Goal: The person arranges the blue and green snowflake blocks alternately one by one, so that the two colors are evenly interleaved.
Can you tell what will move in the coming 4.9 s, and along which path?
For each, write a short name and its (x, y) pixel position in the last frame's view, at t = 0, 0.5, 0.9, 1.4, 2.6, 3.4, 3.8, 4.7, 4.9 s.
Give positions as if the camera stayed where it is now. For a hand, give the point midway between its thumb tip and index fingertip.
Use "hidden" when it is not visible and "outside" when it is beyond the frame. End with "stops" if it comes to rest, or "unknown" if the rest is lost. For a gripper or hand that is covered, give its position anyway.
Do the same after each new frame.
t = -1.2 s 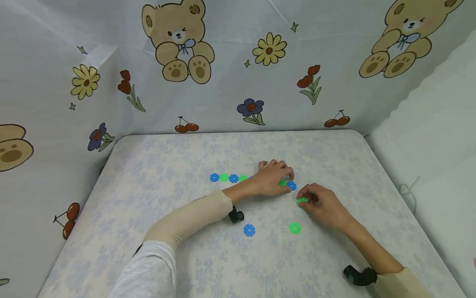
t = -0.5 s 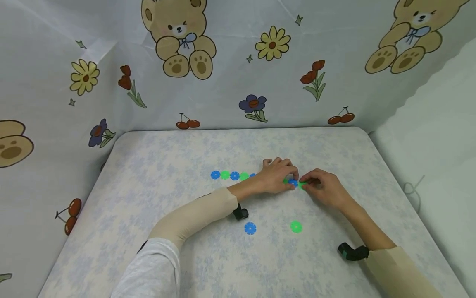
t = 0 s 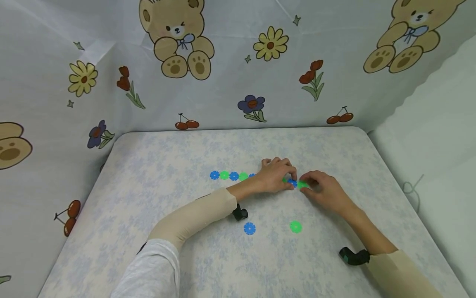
blue snowflake block: (249, 228) (249, 228) (249, 228) (249, 228) (274, 221) (316, 192) (313, 183) stops
right hand: (305, 185) (304, 184) (272, 227) (262, 241) (273, 225) (317, 193) (315, 184) (310, 196) (301, 220)

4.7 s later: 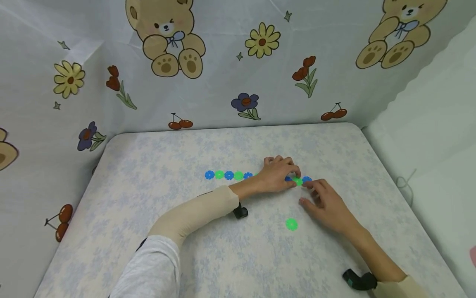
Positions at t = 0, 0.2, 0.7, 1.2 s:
green snowflake block: (292, 224) (292, 224) (298, 221) (317, 203)
left hand: (302, 182) (302, 182) (312, 180) (312, 182)
right hand: (305, 194) (296, 218) (300, 224) (319, 207)

